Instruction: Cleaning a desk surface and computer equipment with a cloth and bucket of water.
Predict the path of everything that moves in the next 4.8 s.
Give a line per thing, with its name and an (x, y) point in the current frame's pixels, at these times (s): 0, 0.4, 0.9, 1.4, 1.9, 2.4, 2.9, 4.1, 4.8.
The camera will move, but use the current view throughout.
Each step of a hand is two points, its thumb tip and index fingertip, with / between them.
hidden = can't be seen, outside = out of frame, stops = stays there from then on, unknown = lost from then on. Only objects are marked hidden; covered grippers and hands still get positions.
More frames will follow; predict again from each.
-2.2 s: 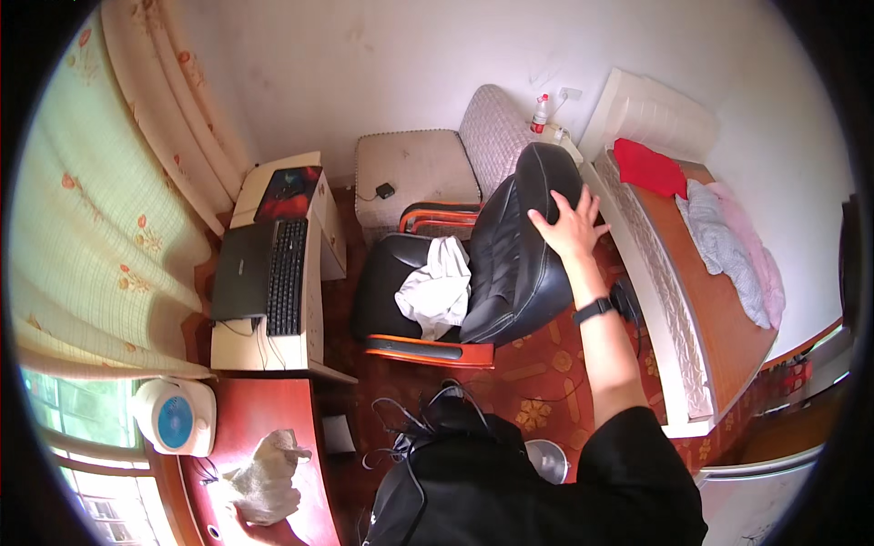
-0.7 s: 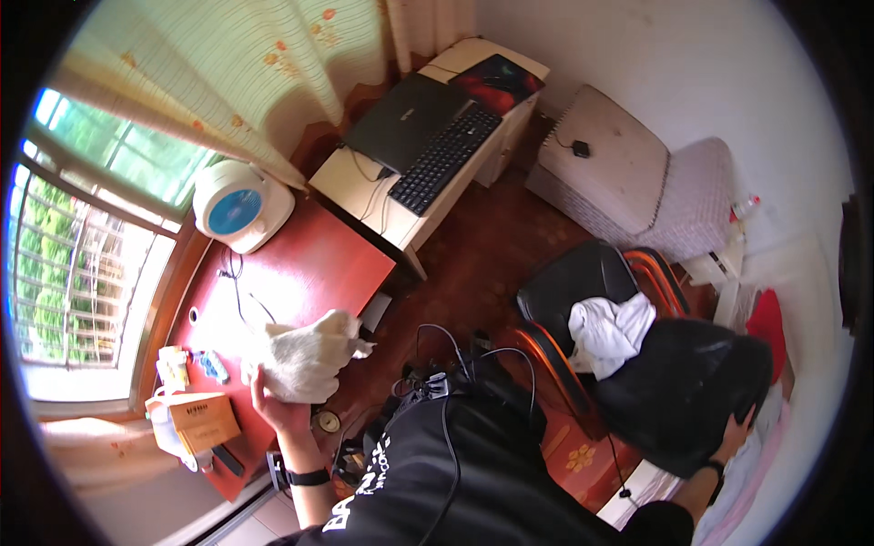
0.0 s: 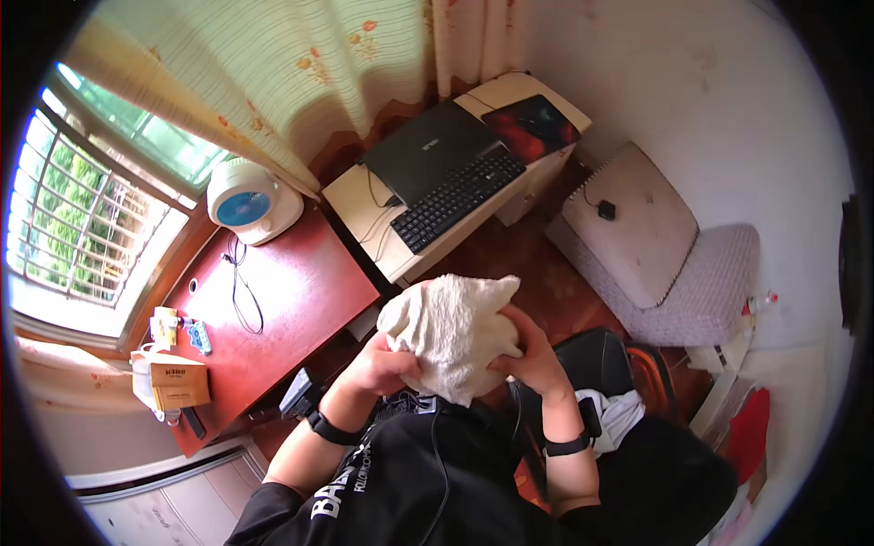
white cleaning cloth: (451, 334) (454, 310) (485, 256) (603, 186) (604, 138) (630, 144) (628, 134) (542, 102) (530, 93)
left hand: (416, 373)/(436, 293) (403, 351)/(417, 294) (402, 260)/(437, 234) (568, 219)/(565, 204) (617, 142)/(607, 135) (622, 145)/(621, 134) (553, 128)/(555, 125) (550, 123)/(551, 118) (506, 65)/(500, 66)
right hand: (486, 358)/(491, 312) (520, 277)/(517, 259) (575, 224)/(578, 214) (642, 155)/(635, 147) (626, 152)/(623, 142) (645, 150)/(638, 151) (633, 124)/(632, 128) (539, 114)/(534, 99) (519, 100)/(517, 87)

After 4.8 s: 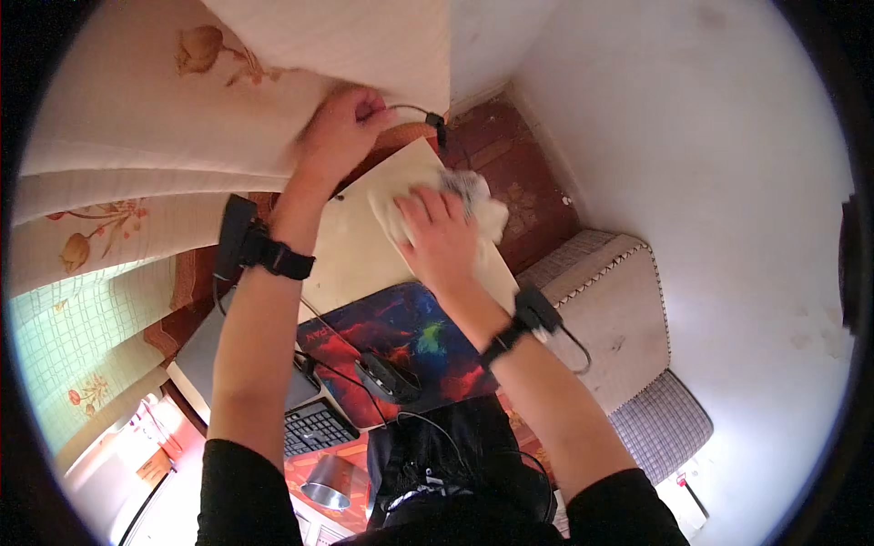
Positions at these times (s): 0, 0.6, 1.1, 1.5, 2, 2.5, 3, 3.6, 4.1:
white cleaning cloth: (444, 212) (412, 217) (419, 212) (390, 184) (417, 185) (501, 300) (404, 271) (403, 272) (342, 206)
black power cable: (406, 108) (405, 115) (407, 124) (405, 128) (454, 156) (388, 193) (395, 177) (381, 177) (329, 238)
left hand: (397, 117)/(383, 115) (385, 126)/(377, 116) (368, 131)/(362, 129) (368, 136)/(362, 133) (397, 156)/(393, 147) (444, 223)/(443, 209) (271, 265)/(257, 245) (331, 198)/(331, 190) (293, 250)/(287, 234)
right hand: (408, 234)/(408, 199) (388, 273)/(371, 243) (409, 220)/(405, 188) (388, 171)/(394, 134) (417, 178)/(420, 139) (516, 313)/(518, 285) (424, 292)/(403, 265) (413, 293)/(398, 266) (314, 246)/(310, 226)

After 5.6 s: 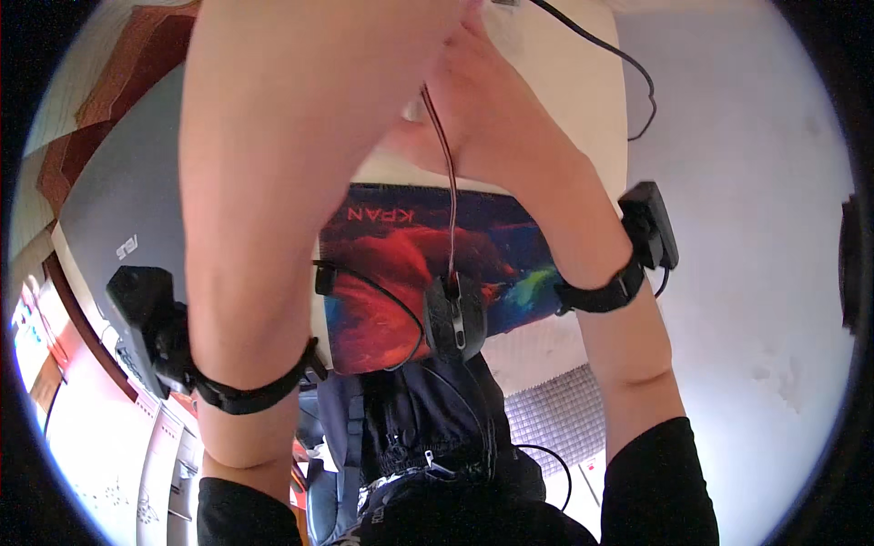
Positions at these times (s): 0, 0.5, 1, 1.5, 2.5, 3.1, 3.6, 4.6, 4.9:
white cleaning cloth: (500, 19) (333, 17) (333, 17) (361, 123) outside (304, 115) (431, 138) (170, 156) (69, 242)
red and blue mouse pad: (434, 266) (434, 266) (472, 270) (477, 275) (472, 286) (472, 286) (387, 279) (354, 297) (354, 297)
black wired mouse: (455, 317) (455, 317) (578, 267) (577, 250) (581, 249) hidden hidden (546, 270) (546, 270)
black power cable: (594, 38) (580, 69) (589, 15) stops
left hand: outside (531, 34)/(521, 32) (371, 37)/outside (427, 192)/(399, 107) outside (264, 122)/(366, 73) (437, 326)/(418, 268) (174, 356)/(149, 333) (168, 336)/(145, 308)
right hand: (369, 92)/(365, 17) (485, 343)/(533, 294) (549, 284)/(598, 241) (553, 247)/(566, 219) (555, 247)/(582, 214) (533, 210)/(598, 49) (441, 201)/(459, 104) (223, 157)/(203, 84) (98, 245)/(73, 219)

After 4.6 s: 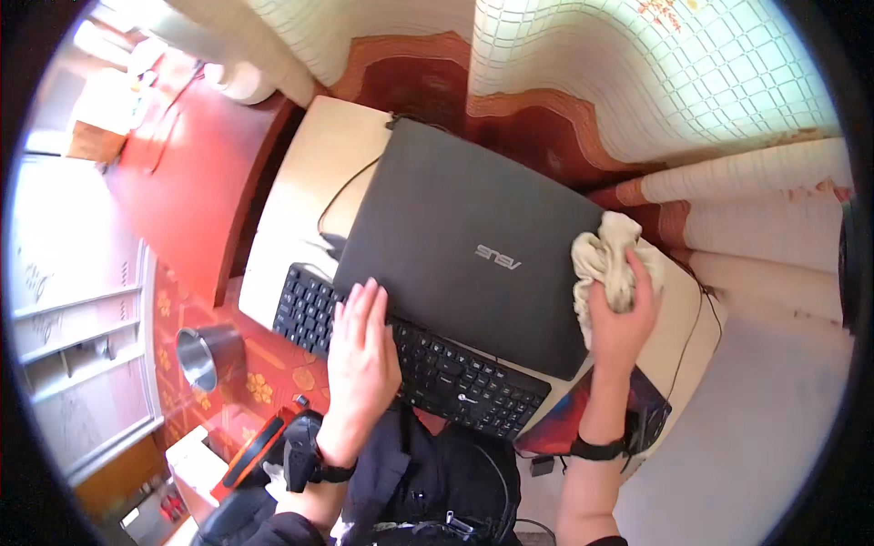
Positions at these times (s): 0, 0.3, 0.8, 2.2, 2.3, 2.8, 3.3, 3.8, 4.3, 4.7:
white cleaning cloth: (612, 270) (425, 159) (606, 210) (341, 103) (354, 107) (361, 116) (305, 196) (168, 325) (235, 353) (250, 359)
pair of thin black cables: hidden (288, 260) (288, 260) (288, 260) (288, 260) (288, 260) (288, 260) (288, 260) (288, 260) (339, 265)
left hand: (387, 337)/(387, 300) (387, 316)/(393, 277) (373, 317)/(387, 270) (343, 105)/(341, 72) (353, 102)/(355, 71) (357, 126)/(364, 88) (293, 216)/(300, 179) (137, 341)/(151, 318) (227, 369)/(215, 345) (239, 376)/(231, 353)
right hand: (606, 287)/(634, 255) (413, 191)/(427, 147) (605, 218)/(642, 206) (460, 158)/(480, 136) (461, 159)/(482, 137) (460, 158)/(482, 136) (466, 155)/(487, 133) (383, 408)/(384, 395) (326, 383)/(341, 363) (272, 289)/(270, 251)

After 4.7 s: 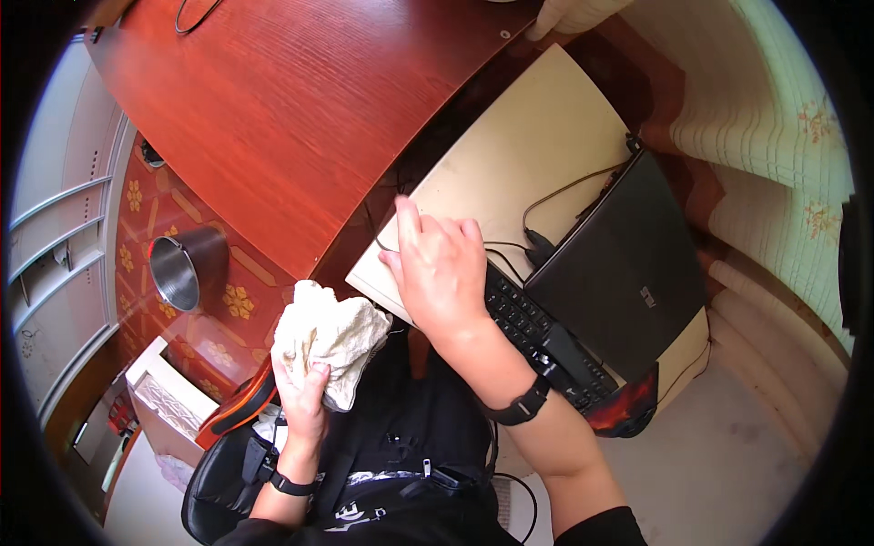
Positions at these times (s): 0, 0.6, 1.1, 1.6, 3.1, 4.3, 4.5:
white cleaning cloth: (330, 339) (339, 343) (491, 154) (395, 257) (339, 342) (282, 64) (282, 64)
pair of thin black cables: (498, 250) (616, 290) (653, 302) (642, 291) (593, 204) stops
left hand: (324, 367)/(293, 324) (343, 377)/(306, 334) (502, 189)/(548, 150) (379, 292)/(405, 252) (301, 365)/(298, 327) (139, 183)/(144, 158) (286, 275)/(280, 238)
right hand: (393, 257)/(404, 205) (691, 276)/(677, 293) (651, 281)/(649, 266) (627, 273)/(641, 254) (597, 385)/(586, 376) (530, 415)/(516, 407) (573, 419)/(568, 414)

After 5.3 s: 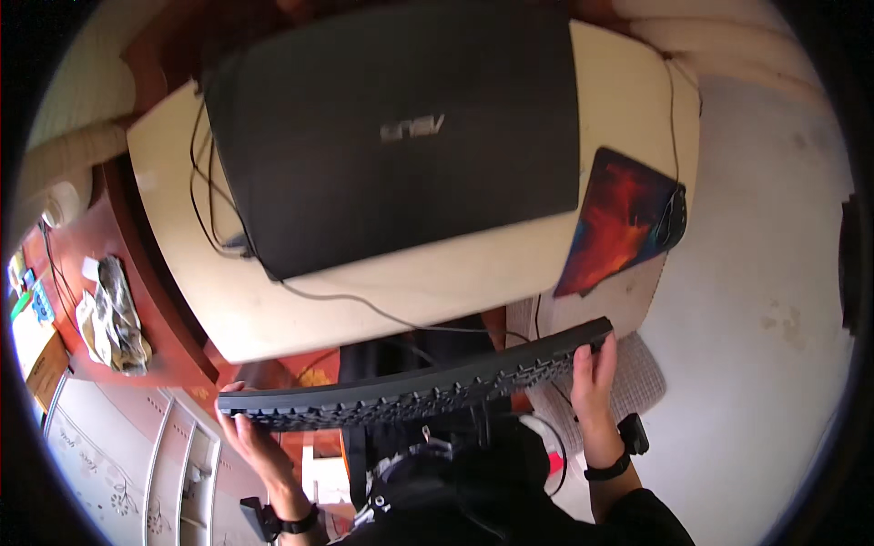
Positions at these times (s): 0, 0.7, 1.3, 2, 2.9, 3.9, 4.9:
black keyboard: (423, 392) (418, 157) (403, 151) (662, 160) (656, 331) (604, 258) (583, 225)
black ASUS laptop: (396, 136) (396, 136) (406, 138) (669, 136) (668, 316) (594, 256) (575, 249)
left hand: (238, 410)/(235, 385) (219, 130)/(215, 120) (212, 147)/(217, 143) (575, 227)/(479, 126) (674, 352)/(642, 252) (574, 239)/(535, 198) (469, 166)/(427, 132)
right hand: (582, 349)/(586, 322) (615, 119)/(595, 123) (579, 105)/(564, 106) (730, 221)/(699, 192) (687, 320)/(666, 302) (682, 284)/(656, 268) (665, 256)/(638, 246)

